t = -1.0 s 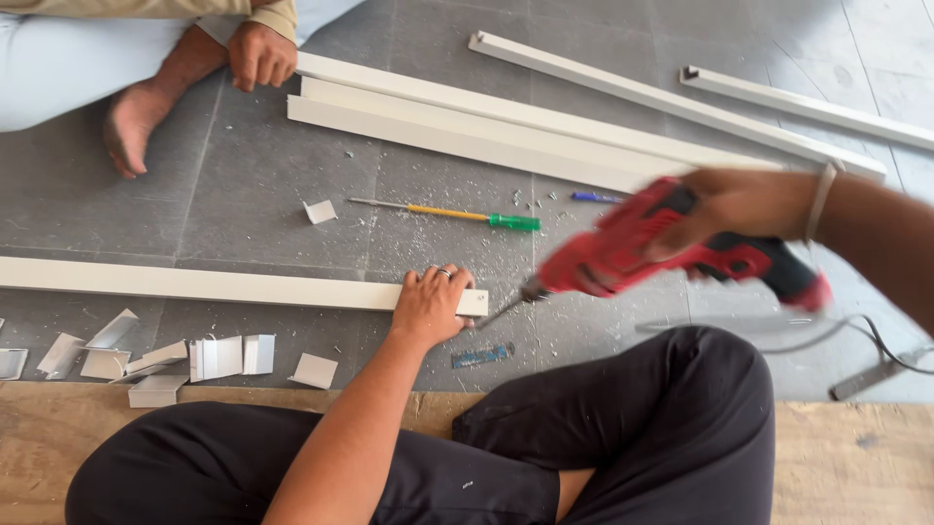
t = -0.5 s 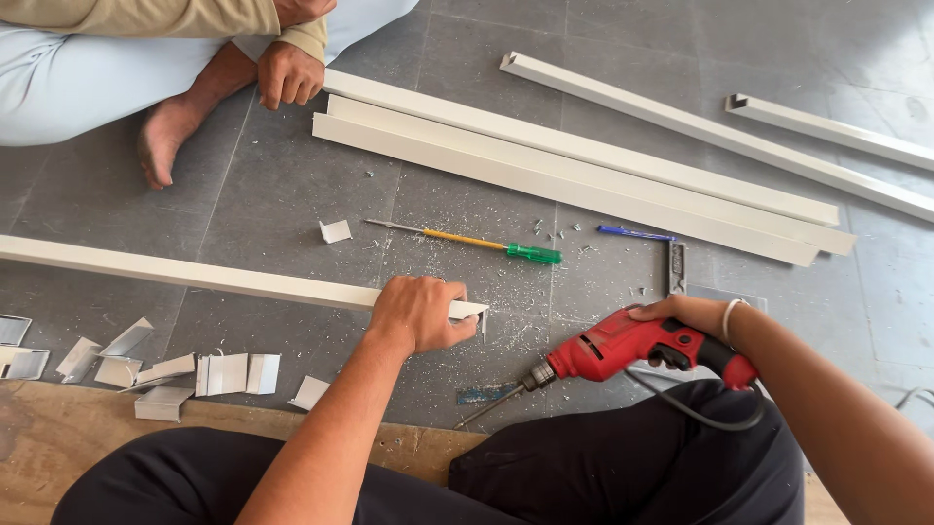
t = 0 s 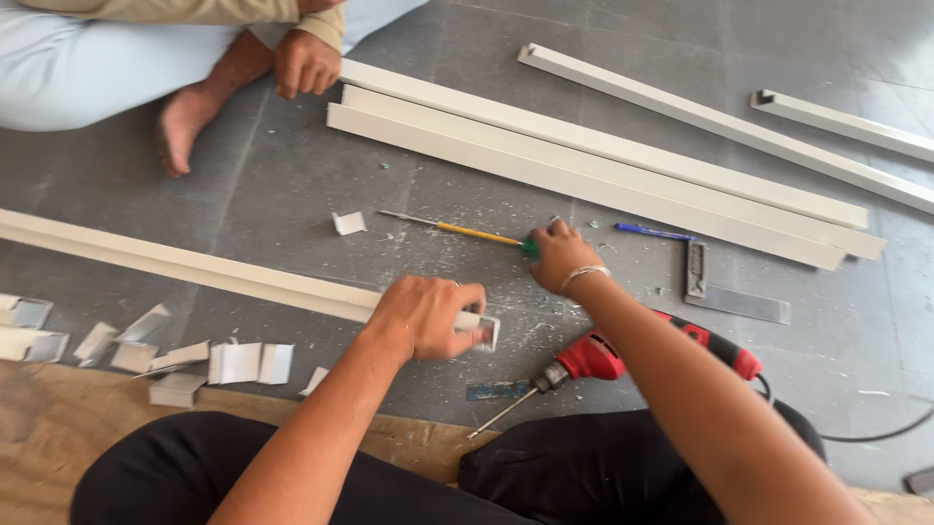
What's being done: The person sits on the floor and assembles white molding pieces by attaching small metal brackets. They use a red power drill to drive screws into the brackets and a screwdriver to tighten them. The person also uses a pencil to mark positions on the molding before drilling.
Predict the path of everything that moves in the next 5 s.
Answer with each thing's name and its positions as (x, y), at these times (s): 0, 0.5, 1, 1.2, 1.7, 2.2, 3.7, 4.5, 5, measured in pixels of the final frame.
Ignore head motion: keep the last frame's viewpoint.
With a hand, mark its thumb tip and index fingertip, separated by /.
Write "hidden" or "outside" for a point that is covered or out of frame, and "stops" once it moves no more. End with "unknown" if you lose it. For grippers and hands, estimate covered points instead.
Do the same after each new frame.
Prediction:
green-handled screwdriver with yellow shaft: (477, 233) (574, 223) (479, 219) (485, 223) (518, 237) (511, 227) (471, 289) (487, 289) (469, 204)
long white molding with end bracket: (248, 279) (172, 281) (180, 295) (188, 305) (190, 308) (193, 317) (197, 315) stops
left hand: (488, 340)/(469, 317) (429, 364)/(430, 330) (446, 391)/(445, 341) (439, 380)/(431, 341) (429, 368)/(417, 338) (439, 372)/(433, 341) (419, 362)/(425, 329) (430, 362)/(430, 330) (439, 374)/(447, 337)
right hand: (534, 263)/(537, 236) (631, 189)/(619, 193) (514, 157)/(491, 161) (507, 174)/(504, 175) (530, 231)/(527, 230) (524, 209)/(516, 211) (465, 378)/(464, 313) (463, 373)/(482, 312) (476, 304)/(492, 267)

